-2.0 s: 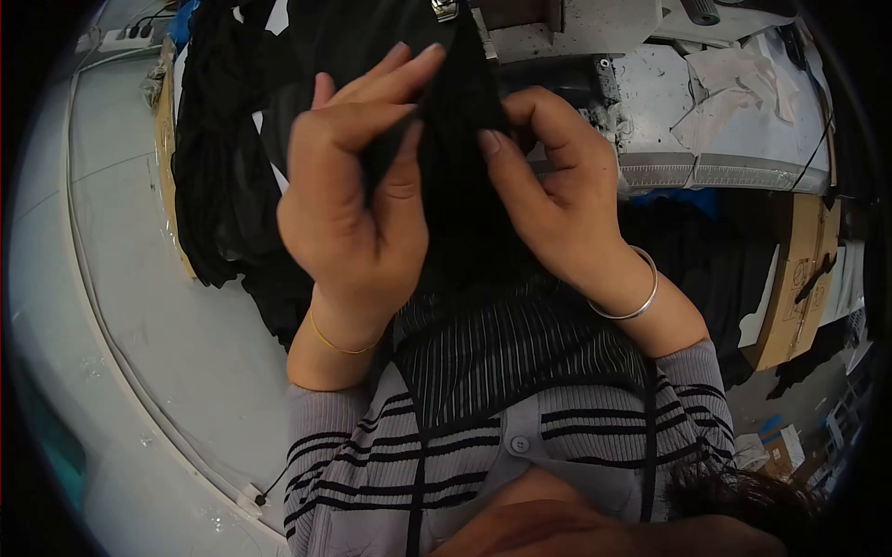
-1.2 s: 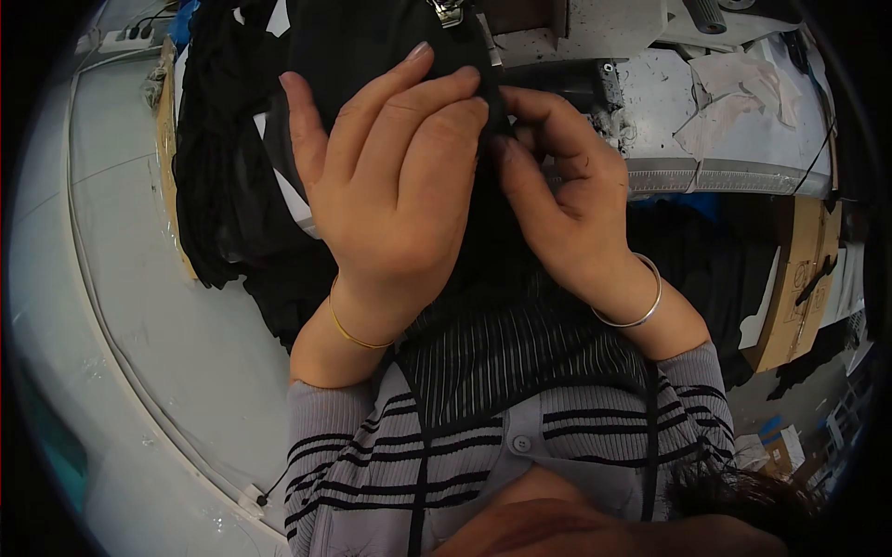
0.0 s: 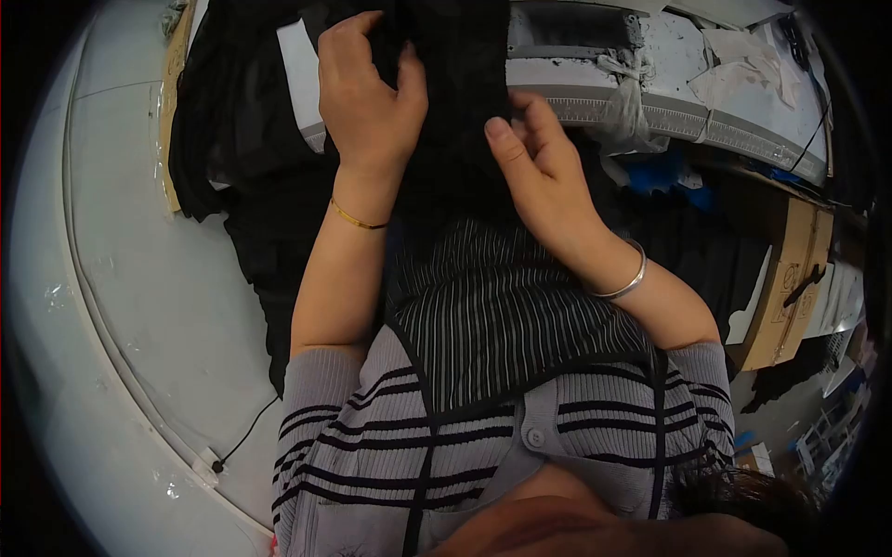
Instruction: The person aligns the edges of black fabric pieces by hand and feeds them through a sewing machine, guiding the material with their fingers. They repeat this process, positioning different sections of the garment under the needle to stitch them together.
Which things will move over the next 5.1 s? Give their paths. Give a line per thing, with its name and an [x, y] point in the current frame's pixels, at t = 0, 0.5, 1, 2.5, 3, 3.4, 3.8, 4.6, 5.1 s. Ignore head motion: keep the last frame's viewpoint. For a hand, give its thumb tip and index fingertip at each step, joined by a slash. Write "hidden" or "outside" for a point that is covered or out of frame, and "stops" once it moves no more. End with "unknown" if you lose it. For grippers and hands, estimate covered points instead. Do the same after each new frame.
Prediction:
black fabric garment: [439, 111] [437, 94] [478, 77] outside outside outside outside outside outside
left hand: [410, 47]/[380, 19] [318, 76]/[315, 58] [439, 123]/[436, 108] [487, 55]/[492, 61] outside outside [387, 26]/outside [498, 10]/outside outside
right hand: [486, 128]/[498, 103] [494, 130]/[499, 127] [521, 113]/[525, 95] [539, 64]/[536, 13] [530, 44]/[524, 20] [538, 8]/outside [530, 20]/[529, 19] [529, 46]/[520, 14] [531, 18]/outside

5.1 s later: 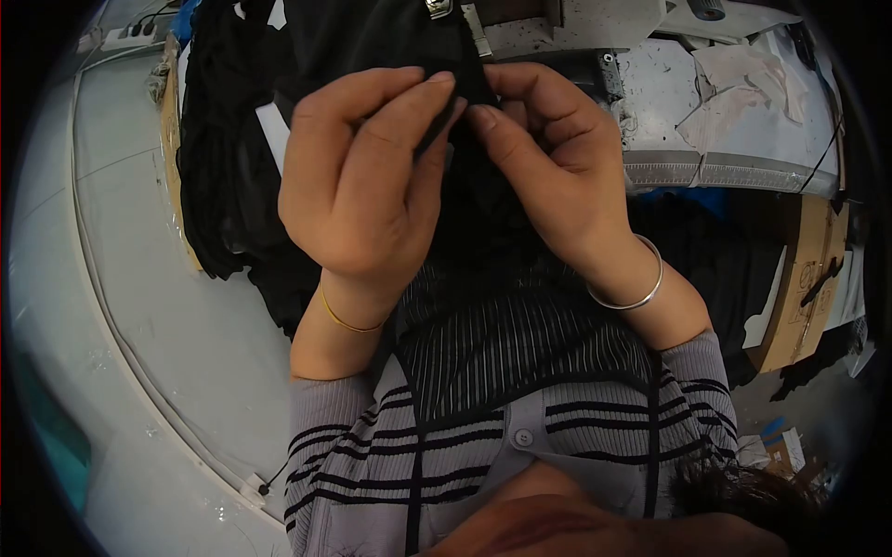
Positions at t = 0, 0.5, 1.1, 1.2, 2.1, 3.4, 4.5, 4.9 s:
black fabric garment: [425, 91] [402, 76] [412, 142] [413, 148] [430, 209] [411, 160] [443, 140] [450, 151]
left hand: [433, 103]/[439, 76] [456, 96]/[462, 65] [371, 122]/[284, 74] [365, 108]/[314, 67] [381, 130]/[313, 101] [343, 136]/[331, 133] [416, 95]/[417, 79] [391, 105]/[396, 86]
right hand: [476, 120]/[462, 81] [485, 124]/[471, 86] [469, 140]/[456, 136] [458, 136]/[437, 139] [483, 315]/[476, 320] [468, 152]/[453, 79] [497, 98]/[497, 92] [495, 146]/[500, 88]

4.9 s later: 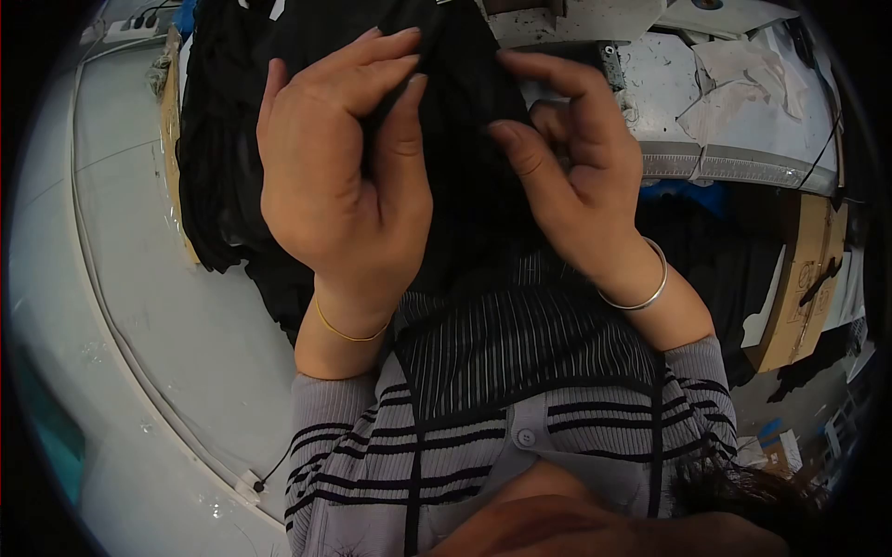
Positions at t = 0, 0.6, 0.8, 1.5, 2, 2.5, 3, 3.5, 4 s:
black fabric garment: [453, 132] [450, 132] [451, 136] [422, 110] [436, 128] [413, 209] [483, 269] [413, 162] [416, 187]
left hand: [396, 83]/[401, 63] [407, 60]/[426, 37] [385, 77]/[401, 51] [470, 124]/[462, 127] [431, 20]/[440, 11] [268, 266]/[269, 219] outside [304, 4]/[300, 1] [462, 246]/[459, 245]
right hand: [498, 130]/[504, 73] [512, 113]/[495, 69] [522, 105]/[500, 66] [490, 160]/[486, 106] [472, 83]/[475, 70] [528, 181]/[522, 168] [621, 391]/[552, 391] [492, 149]/[504, 122] [495, 233]/[497, 212]

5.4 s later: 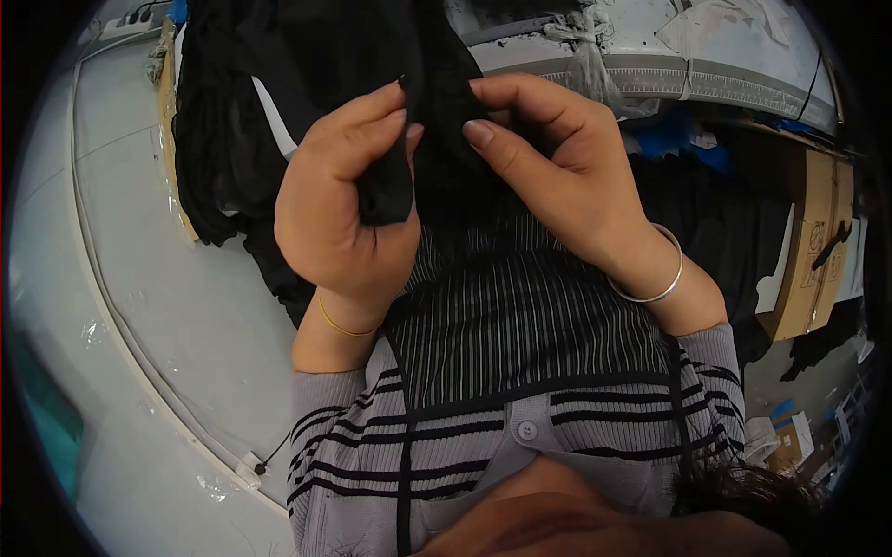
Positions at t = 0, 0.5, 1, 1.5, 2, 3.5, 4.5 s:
black fabric garment: [404, 84] [391, 81] [388, 69] [358, 35] [360, 28] [390, 22] [377, 11]
left hand: [407, 126]/[395, 124] [436, 138]/[450, 124] outside outside [450, 82]/[450, 52] outside outside
right hand: [469, 133]/[458, 95] [485, 128]/[466, 94] [471, 130]/[478, 122] [442, 30]/outside [468, 55]/[452, 36] outside [442, 5]/outside

